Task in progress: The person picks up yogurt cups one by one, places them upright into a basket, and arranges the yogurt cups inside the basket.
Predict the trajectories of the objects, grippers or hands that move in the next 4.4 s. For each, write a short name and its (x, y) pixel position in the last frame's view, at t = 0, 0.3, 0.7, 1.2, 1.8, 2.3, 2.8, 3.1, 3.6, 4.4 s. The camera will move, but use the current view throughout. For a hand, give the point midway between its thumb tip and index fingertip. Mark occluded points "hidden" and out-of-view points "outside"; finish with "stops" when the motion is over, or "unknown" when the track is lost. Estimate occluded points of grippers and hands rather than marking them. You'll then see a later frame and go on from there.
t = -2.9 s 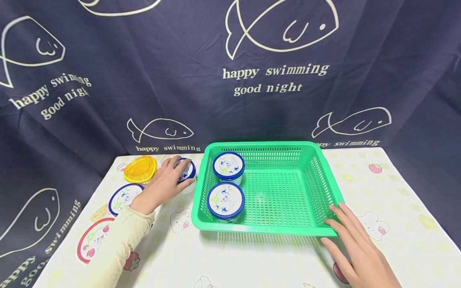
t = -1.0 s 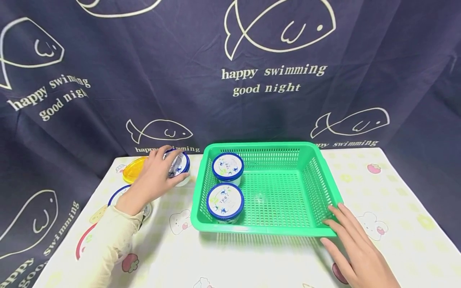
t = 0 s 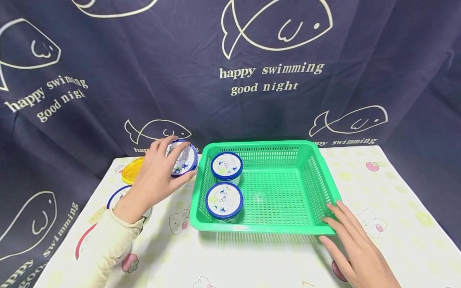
yogurt cup with blue-rimmed lid: (181, 159) (186, 159) (193, 155) (206, 155) (219, 157) (235, 159) (246, 158) (251, 160) (258, 160) (265, 160)
left hand: (196, 160) (202, 159) (210, 157) (221, 157) (236, 160) (252, 162) (262, 162) (268, 164) (274, 162) (280, 161)

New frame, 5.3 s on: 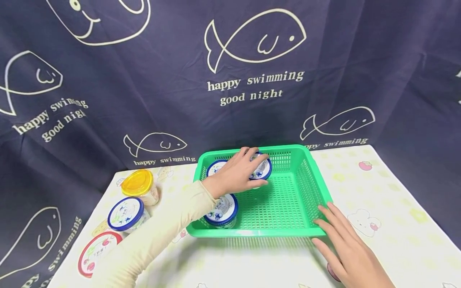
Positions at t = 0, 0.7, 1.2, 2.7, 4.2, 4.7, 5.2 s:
left hand: (272, 169) (276, 167) (274, 172) (236, 172) (218, 189) (208, 200) (199, 209)

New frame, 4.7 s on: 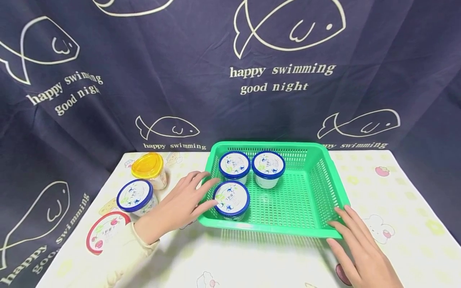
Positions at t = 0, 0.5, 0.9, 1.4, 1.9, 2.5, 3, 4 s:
left hand: (222, 192) (213, 200) (205, 204) (198, 209) (187, 214) (168, 209) (158, 213) (132, 225)

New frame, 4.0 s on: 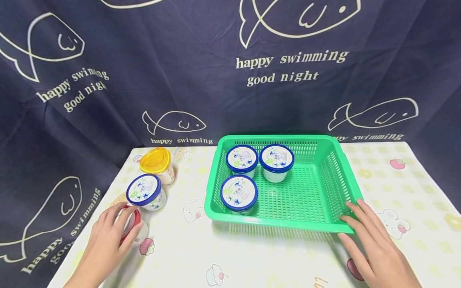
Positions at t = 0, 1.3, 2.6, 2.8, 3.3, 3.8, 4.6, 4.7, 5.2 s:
yogurt cup with red-rimmed lid: (122, 227) (120, 230) (131, 225) (132, 220) (139, 206) (144, 196) (165, 187) (169, 186) (191, 177)
left hand: (142, 219) (138, 223) (155, 220) (156, 215) (160, 201) (166, 192) (185, 182) (189, 181) (211, 176)

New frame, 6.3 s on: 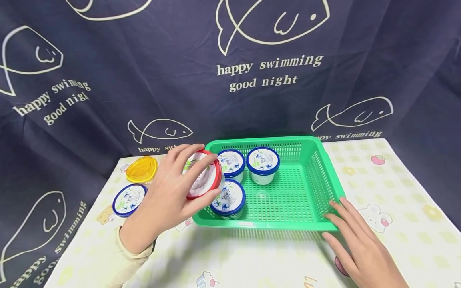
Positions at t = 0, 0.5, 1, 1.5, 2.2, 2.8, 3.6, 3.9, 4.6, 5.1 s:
yogurt cup with red-rimmed lid: (200, 174) (215, 175) (227, 176) (237, 177) (251, 178) (257, 179) (270, 181) (270, 185) (271, 194) (270, 196)
left hand: (222, 174) (238, 177) (250, 178) (259, 180) (273, 184) (279, 183) (293, 187) (291, 191) (293, 201) (291, 204)

